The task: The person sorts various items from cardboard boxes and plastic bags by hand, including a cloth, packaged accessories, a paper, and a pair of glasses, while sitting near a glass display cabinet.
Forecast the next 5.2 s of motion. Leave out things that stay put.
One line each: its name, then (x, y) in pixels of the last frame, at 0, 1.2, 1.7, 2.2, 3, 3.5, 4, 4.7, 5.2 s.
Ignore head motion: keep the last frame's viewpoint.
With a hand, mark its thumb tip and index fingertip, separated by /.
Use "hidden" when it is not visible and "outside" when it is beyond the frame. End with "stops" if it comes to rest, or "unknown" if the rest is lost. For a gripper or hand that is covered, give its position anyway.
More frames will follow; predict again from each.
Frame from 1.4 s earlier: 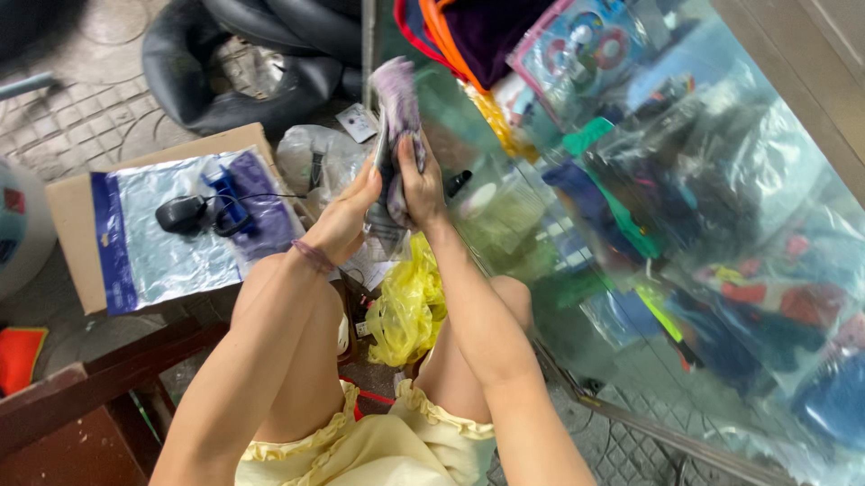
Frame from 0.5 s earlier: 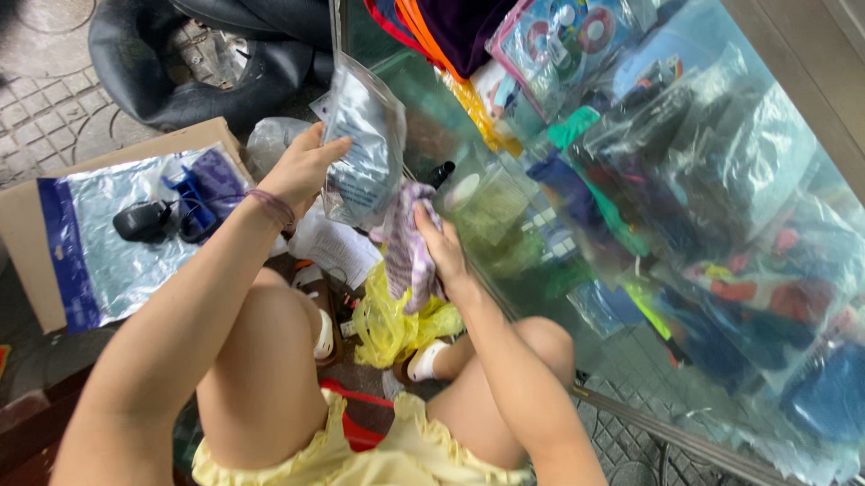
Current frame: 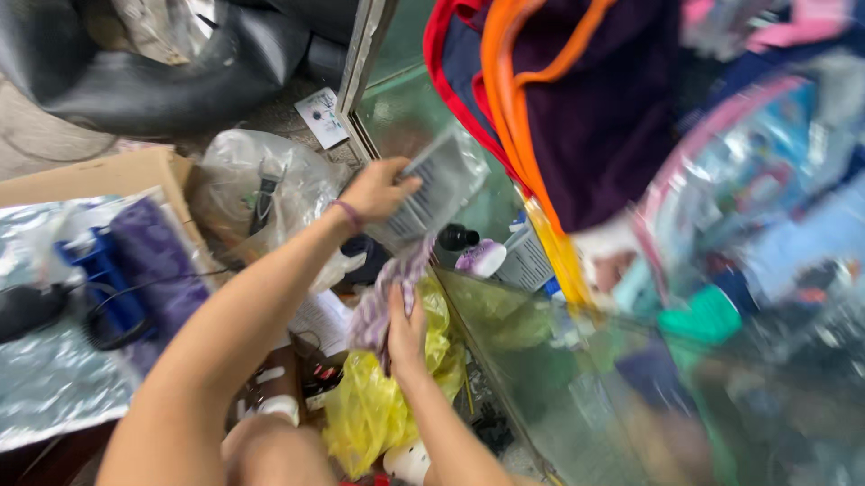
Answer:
purple and white striped cloth: (385, 300) (390, 265) (391, 294) (394, 218) (341, 309) (338, 330) (355, 311) (371, 268) (383, 247)
grey swim cap in clear packet: (430, 186) (534, 206) (455, 111) (472, 86) (479, 78) stops
blue plastic bracket: (103, 283) (103, 283) (103, 283) (103, 283) (103, 283) (59, 368) (317, 240) (498, 186) (504, 177)
black corded handheld microphone: (24, 311) (24, 311) (24, 311) (24, 311) (24, 311) (41, 372) (218, 226) (482, 147) (482, 147)
left hand: (418, 181)/(416, 174) (570, 179)/(576, 148) (453, 142)/(412, 116) (469, 118)/(450, 112) (187, 328)/(109, 335) (118, 376)/(55, 369) (301, 285)/(273, 253) (492, 207)/(487, 180) (484, 202)/(481, 191)
right hand: (396, 289)/(393, 278) (397, 289)/(399, 286) (393, 265)/(388, 258) (412, 247)/(411, 244) (353, 305)/(350, 274) (349, 325)/(344, 299) (365, 310)/(358, 300) (397, 267)/(393, 262) (402, 260)/(403, 250)

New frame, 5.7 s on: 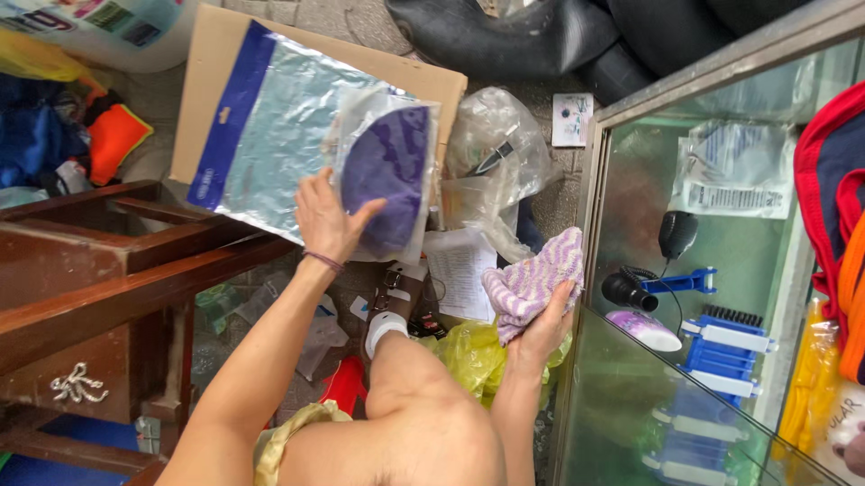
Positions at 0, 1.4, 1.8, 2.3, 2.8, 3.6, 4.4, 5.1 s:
purple and white striped cloth: (535, 281) (511, 269) (420, 301) (445, 298) (502, 306) (461, 423) outside (486, 233)
purple swim cap in clear packet: (387, 173) (497, 265) (465, 202) (385, 243) (422, 385) (462, 393) (376, 347) (423, 331)
left hand: (384, 203)/(327, 167) (472, 293)/(504, 251) (389, 266)/(430, 239) (339, 310)/(394, 241) outside/(461, 382) (284, 465)/(479, 322) (250, 267)/(329, 279) (390, 290)/(433, 240)
right hand: (572, 285)/(562, 263) (458, 323)/(498, 276) (376, 336)/(406, 294) (424, 341)/(439, 286) (467, 340)/(482, 294) (431, 423)/(465, 376) outside/(622, 480) (463, 250)/(489, 212)

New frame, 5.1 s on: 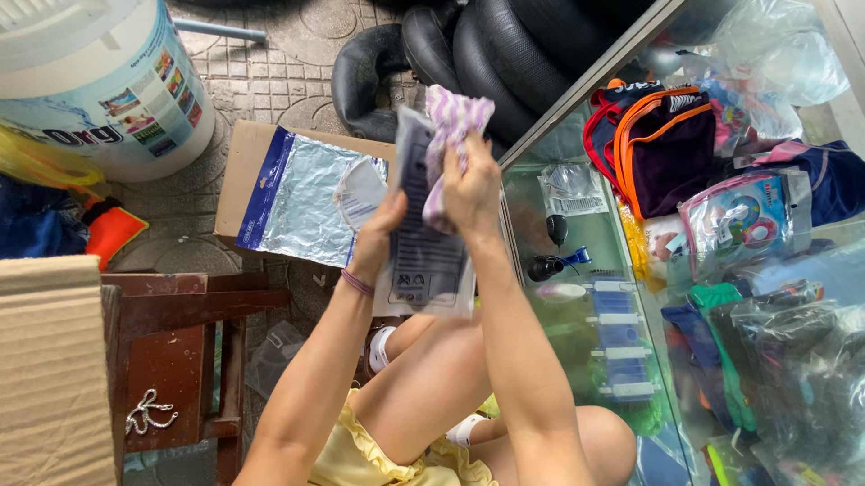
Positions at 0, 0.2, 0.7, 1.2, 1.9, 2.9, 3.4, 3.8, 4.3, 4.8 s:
purple and white striped cloth: (453, 142) (423, 208) (413, 190) (480, 265) (505, 264) (501, 220) (472, 245) (470, 250) (433, 232) (467, 198)
purple swim cap in clear packet: (427, 223) (429, 169) (415, 153) (447, 203) (496, 223) (564, 193) stops
grey Cheng Xiang swim cap packet: (361, 192) (361, 192) (361, 192) (361, 192) (361, 192) (361, 192) (361, 192) (361, 192) (352, 204) (460, 196)
left hand: (405, 200)/(420, 176) (387, 183)/(414, 170) (371, 151)/(412, 166) (435, 151)/(460, 168) (498, 209)/(498, 194) (471, 226)/(471, 223) (439, 237)/(442, 233) (330, 231)/(322, 231) (352, 226)/(325, 225) (457, 200)/(466, 183)
right hand: (446, 148)/(451, 136) (384, 240)/(391, 202) (410, 228)/(414, 189) (475, 237)/(470, 235) (523, 246)/(516, 248) (498, 198)/(509, 188) (469, 237)/(476, 217) (471, 241)/(475, 237) (440, 218)/(444, 208) (464, 216)/(471, 190)

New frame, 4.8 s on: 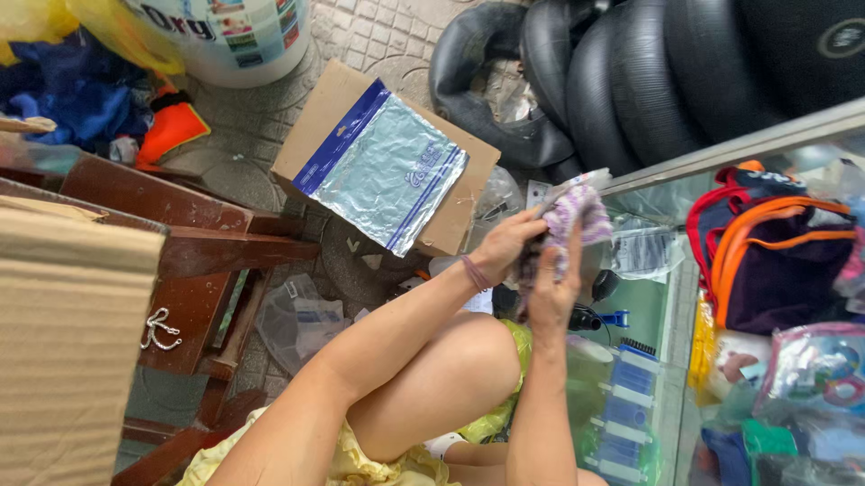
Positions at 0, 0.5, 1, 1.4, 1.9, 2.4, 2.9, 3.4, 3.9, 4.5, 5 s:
purple and white striped cloth: (565, 227) (688, 209) (691, 184) (668, 204) (644, 246) (623, 259) (586, 319) (656, 238) (644, 213) (538, 306) (560, 299)
grey Cheng Xiang swim cap packet: (551, 216) (606, 287) (599, 266) (586, 265) (569, 247) (620, 228) (620, 244) (610, 234) (579, 249) (600, 254) (590, 254)
left hand: (548, 221)/(563, 205) (637, 248)/(662, 221) (596, 211)/(632, 200) (578, 220)/(613, 212) (578, 207)/(611, 211) (584, 204)/(631, 212) (612, 246)/(625, 194) (608, 231)/(624, 200) (585, 231)/(607, 215) (621, 231)/(634, 228) (577, 207)/(574, 228)
right hand: (555, 246)/(572, 219) (675, 224)/(654, 218) (663, 209)/(654, 198) (652, 191)/(659, 179) (605, 236)/(635, 209) (581, 268)/(595, 244) (627, 289)/(627, 276) (617, 265)/(648, 231) (622, 227)/(625, 208) (581, 286)/(562, 271) (597, 281)/(588, 274)

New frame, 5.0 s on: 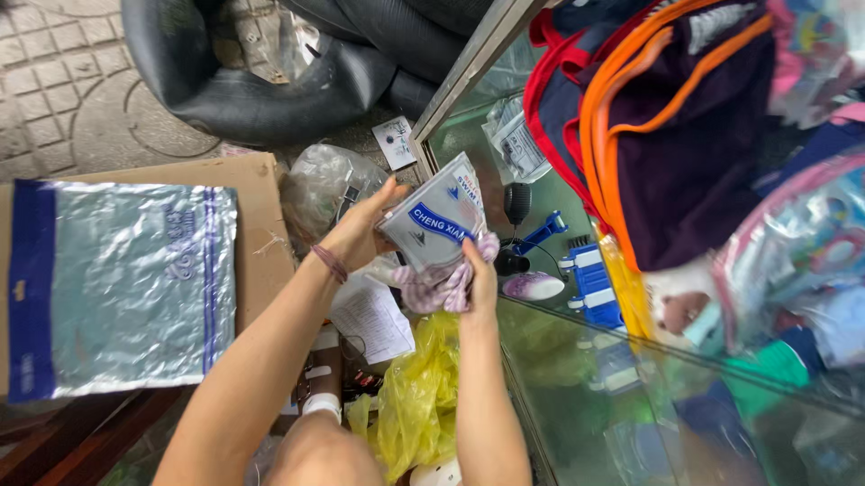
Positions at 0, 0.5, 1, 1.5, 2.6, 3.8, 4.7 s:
purple and white striped cloth: (443, 281) (502, 194) (482, 254) (469, 283) (440, 372) (388, 361) (404, 380)
grey Cheng Xiang swim cap packet: (441, 219) (512, 114) stops
white printed paper sheet: (372, 317) (372, 317) (372, 317) (372, 317) (326, 200) (430, 290) (420, 300)
clear plastic bag: (331, 193) (331, 193) (331, 193) (331, 193) (325, 267) (347, 243) (358, 257)
forked metal handle: (346, 203) (346, 203) (346, 203) (346, 203) (346, 203) (346, 203) (358, 262)
left hand: (388, 183)/(410, 193) (482, 167)/(456, 165) (507, 146)/(487, 150) (455, 191)/(446, 179) (254, 190)/(251, 184) (362, 285)/(366, 270) (360, 290)/(342, 273)
right hand: (468, 239)/(460, 227) (519, 173)/(526, 173) (475, 256)/(480, 251) (473, 281)/(482, 272) (441, 361)/(455, 339) (408, 332)/(416, 317) (400, 350)/(412, 335)

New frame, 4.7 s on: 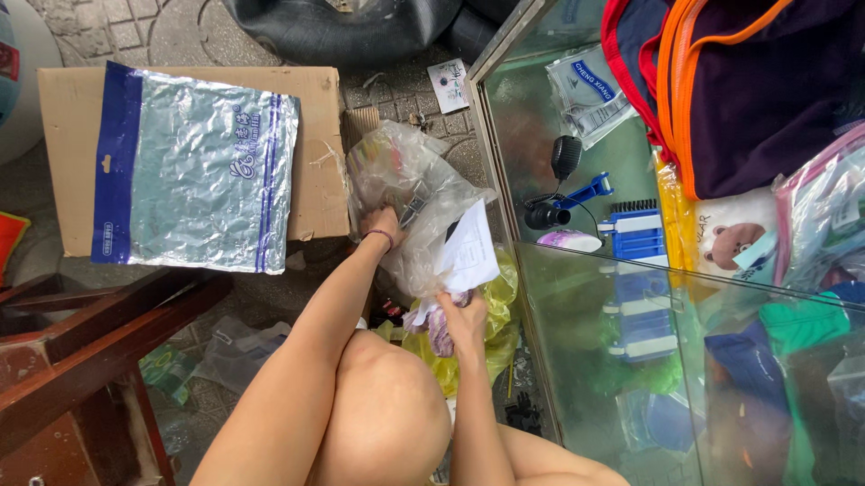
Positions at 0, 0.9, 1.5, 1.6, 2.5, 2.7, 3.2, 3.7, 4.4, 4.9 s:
purple and white striped cloth: (439, 321) (507, 266) (499, 276) (496, 275) (477, 273) (478, 269) (485, 275) (506, 316) (518, 343) (509, 328)
white printed paper sheet: (469, 250) (528, 198) (490, 185) (488, 183) (475, 176) (485, 183) (463, 163) (186, 187) stops
clear plastic bag: (409, 203) (436, 184) (406, 184) (404, 180) (399, 178) (399, 178) (399, 178) (399, 178) (429, 141) (465, 135)
forked metal handle: (406, 209) (431, 104) (579, 197) (580, 196) (591, 209) stops
left hand: (405, 235)/(389, 217) (437, 153)/(429, 117) (554, 205)/(570, 174) (567, 205)/(571, 177) (564, 178)/(562, 167) (492, 158)/(476, 120) (408, 154)/(403, 143) (295, 186)/(283, 152) (400, 149)/(409, 142) (449, 104)/(453, 92)
right hand: (441, 293)/(454, 282) (496, 266)/(515, 260) (481, 259)/(490, 248) (479, 261)/(488, 250) (475, 260)/(486, 250) (480, 257)/(489, 251) (493, 259)/(507, 242) (523, 300)/(536, 289) (538, 326)/(545, 319) (520, 310)/(534, 298)

